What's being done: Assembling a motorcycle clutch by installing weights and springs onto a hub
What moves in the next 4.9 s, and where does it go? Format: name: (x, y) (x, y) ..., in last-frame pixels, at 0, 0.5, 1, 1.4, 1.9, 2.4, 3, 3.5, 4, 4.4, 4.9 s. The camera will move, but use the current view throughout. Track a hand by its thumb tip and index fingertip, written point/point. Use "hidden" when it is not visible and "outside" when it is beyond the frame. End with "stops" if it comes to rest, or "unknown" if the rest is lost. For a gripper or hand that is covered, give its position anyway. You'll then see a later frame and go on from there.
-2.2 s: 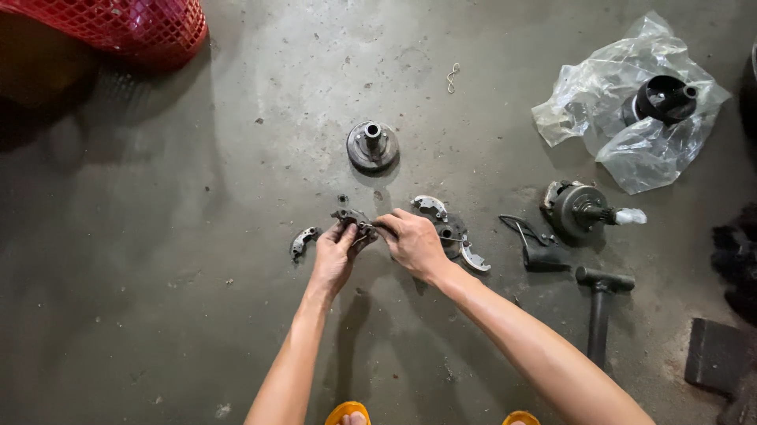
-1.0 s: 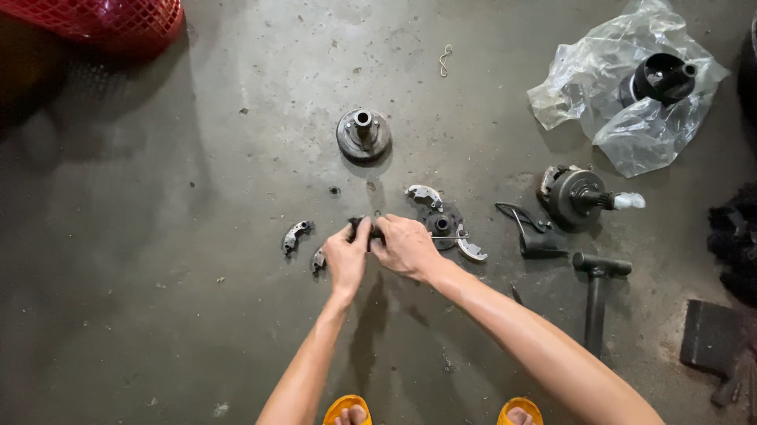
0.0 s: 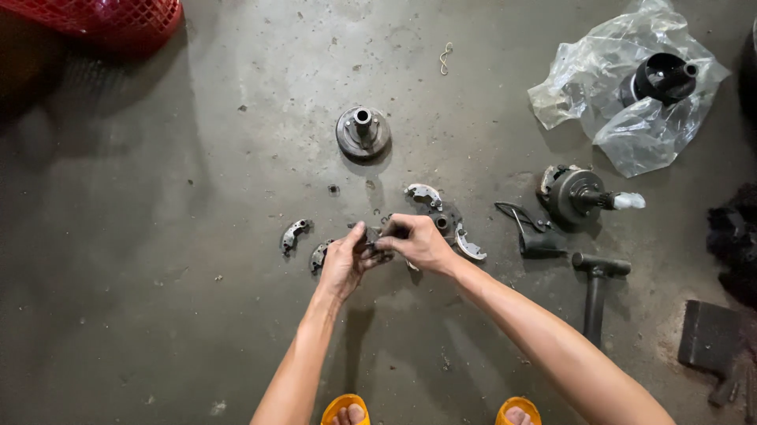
dark worn clutch plate: (369, 240) (329, 238) (323, 241) (294, 232) (388, 216) (510, 196) outside outside (729, 243) stops
thin metal hook rod: (432, 252) (420, 268) (409, 282) (428, 299) (452, 322) stops
left hand: (366, 221)/(371, 239) (339, 243)/(328, 236) (325, 253)/(312, 242) (297, 242)/(285, 229) (284, 283)/(261, 251) (315, 219)/(306, 197) (342, 236)/(333, 210) (388, 245)/(381, 219) (426, 267)/(415, 244) (401, 255)/(394, 236) (385, 244)/(380, 232)
right hand: (374, 245)/(386, 243) (410, 223)/(408, 230) (422, 286)/(416, 279) (393, 279)/(390, 275) (297, 248)/(300, 255) (518, 214)/(516, 193) outside outside (470, 257)/(471, 226) (466, 257)/(466, 234) (413, 233)/(409, 222)

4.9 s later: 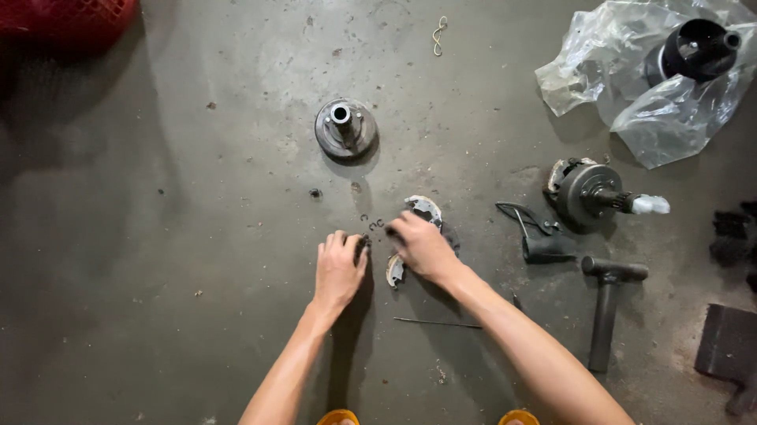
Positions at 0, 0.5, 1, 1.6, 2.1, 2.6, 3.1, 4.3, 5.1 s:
clutch hub with three silver shoes: (420, 240) (420, 240) (420, 240) (438, 257) (439, 260) (432, 255) (432, 255) (432, 255) (441, 251)
left hand: (366, 253)/(360, 241) (391, 252)/(392, 244) (418, 261)/(408, 256) (408, 267)/(409, 266) (408, 259)/(412, 256) (412, 258)/(411, 258) (348, 243)/(348, 240) (402, 261)/(399, 255) (420, 267)/(420, 259)
right hand: (395, 243)/(390, 232) (403, 256)/(400, 241) (463, 248)/(462, 237) (461, 259)/(459, 244) (461, 260)/(460, 244) (424, 274)/(420, 260) (427, 243)/(427, 235) (411, 271)/(410, 261) (437, 275)/(443, 269)

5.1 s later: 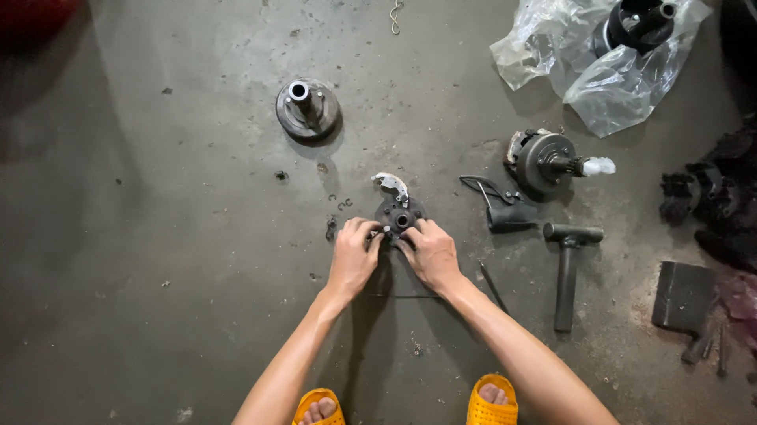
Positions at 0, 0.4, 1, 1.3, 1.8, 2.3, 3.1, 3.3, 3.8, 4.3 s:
clutch hub with three silver shoes: (401, 220) (405, 224) (400, 233) (405, 239) (410, 238) (412, 237) (412, 239) (412, 237) (412, 233) (415, 239)
left hand: (381, 236)/(381, 228) (400, 234)/(403, 218) (405, 253)/(407, 236) (408, 243)/(430, 227) (414, 251)/(396, 209) (407, 253)/(401, 209) (406, 251)/(404, 212) (406, 250)/(404, 212) (411, 247)/(393, 217) (392, 268)/(414, 207)
right hand: (399, 244)/(405, 238) (419, 237)/(428, 229) (483, 219)/(486, 207) (437, 287)/(438, 277) (447, 274)/(464, 258) (440, 232)/(445, 214) (428, 231)/(427, 226) (431, 226)/(432, 211) (444, 223)/(438, 191) (439, 262)/(439, 243)

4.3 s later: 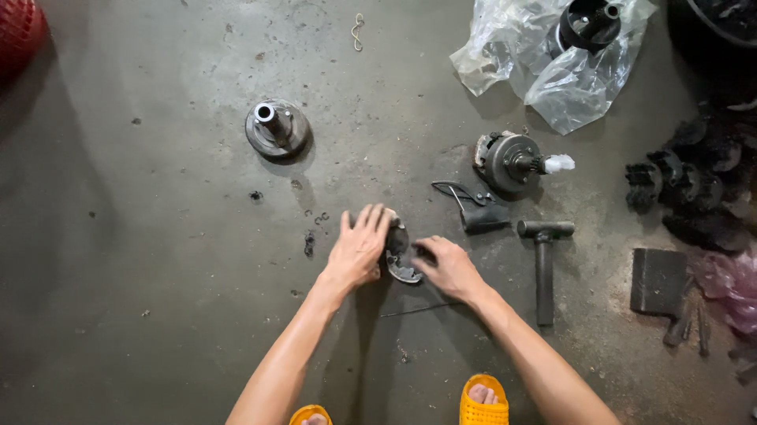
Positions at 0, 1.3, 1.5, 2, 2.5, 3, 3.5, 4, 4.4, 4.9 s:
clutch hub with three silver shoes: (390, 243) (381, 237) (379, 235) (388, 227) (380, 237) (380, 240) (375, 241) (381, 245) (384, 243) (378, 227)
left hand: (371, 274)/(387, 212) (376, 272)/(365, 214) (382, 271)/(369, 207) (410, 271)/(359, 196) (402, 277)/(371, 206) (394, 284)/(357, 196) (392, 279)/(365, 204) (398, 284)/(378, 211) (379, 272)/(387, 201) (397, 266)/(363, 200)
right hand: (416, 264)/(415, 246) (420, 231)/(423, 217) (404, 227)/(407, 224) (399, 234)/(390, 192) (386, 263)/(383, 204) (391, 242)/(369, 210) (375, 275)/(374, 211) (380, 279)/(381, 213) (395, 213)/(375, 211) (378, 250)/(379, 194)

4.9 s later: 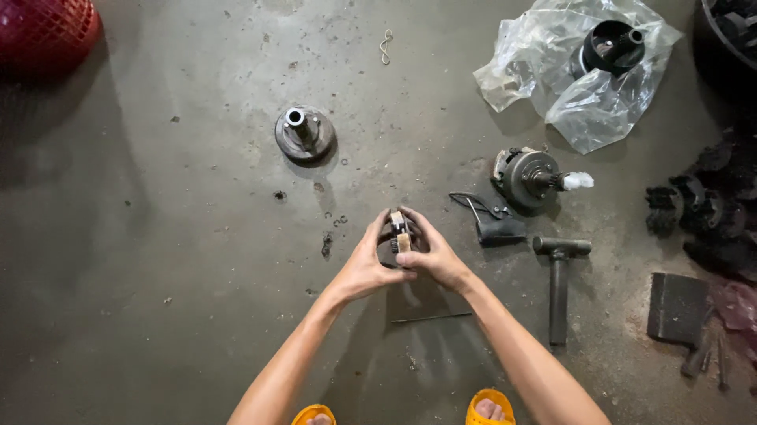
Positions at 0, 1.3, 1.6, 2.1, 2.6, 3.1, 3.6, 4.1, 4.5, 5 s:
clutch hub with three silver shoes: (400, 238) (400, 255) (401, 255) (395, 257) (407, 248) (408, 231) (392, 232) stops
left hand: (416, 278)/(386, 212) (415, 303)/(399, 224) (414, 299)/(398, 229) (412, 296)/(394, 228) (405, 279)/(413, 222) (401, 256)/(402, 210) (351, 258)/(348, 244) (375, 289)/(373, 275) (344, 200)/(345, 188) (346, 161)/(343, 154)
right hand: (398, 261)/(402, 207) (394, 287)/(400, 229) (396, 287)/(402, 229) (392, 296)/(395, 227) (416, 264)/(422, 232) (443, 338)/(440, 332) (436, 337)/(429, 327) (443, 248)/(437, 236) (420, 234)/(423, 221) (412, 222)/(417, 215)

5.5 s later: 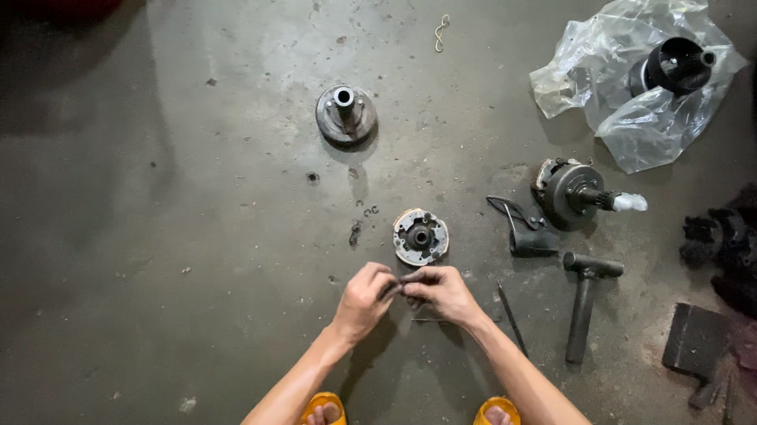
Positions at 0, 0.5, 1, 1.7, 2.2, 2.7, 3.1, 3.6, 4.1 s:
dark metal pliers: (516, 211) (516, 211) (516, 211) (514, 219) (460, 223) (416, 247) (417, 248) (427, 247) (434, 257)
left hand: (399, 285)/(394, 283) (354, 265)/(353, 258) (361, 211)/(363, 206) (390, 222)/(392, 218) (397, 225)/(392, 219) (406, 241)/(405, 238) (409, 242)/(409, 241) (410, 245)/(412, 244) (428, 268)/(428, 267)
right hand: (404, 290)/(402, 280) (402, 250)/(400, 245) (408, 265)/(407, 247) (525, 237)/(540, 225) (450, 240)/(446, 240) (417, 257)/(422, 275) (420, 256)/(428, 278) (421, 256)/(424, 268) (437, 260)/(435, 272)

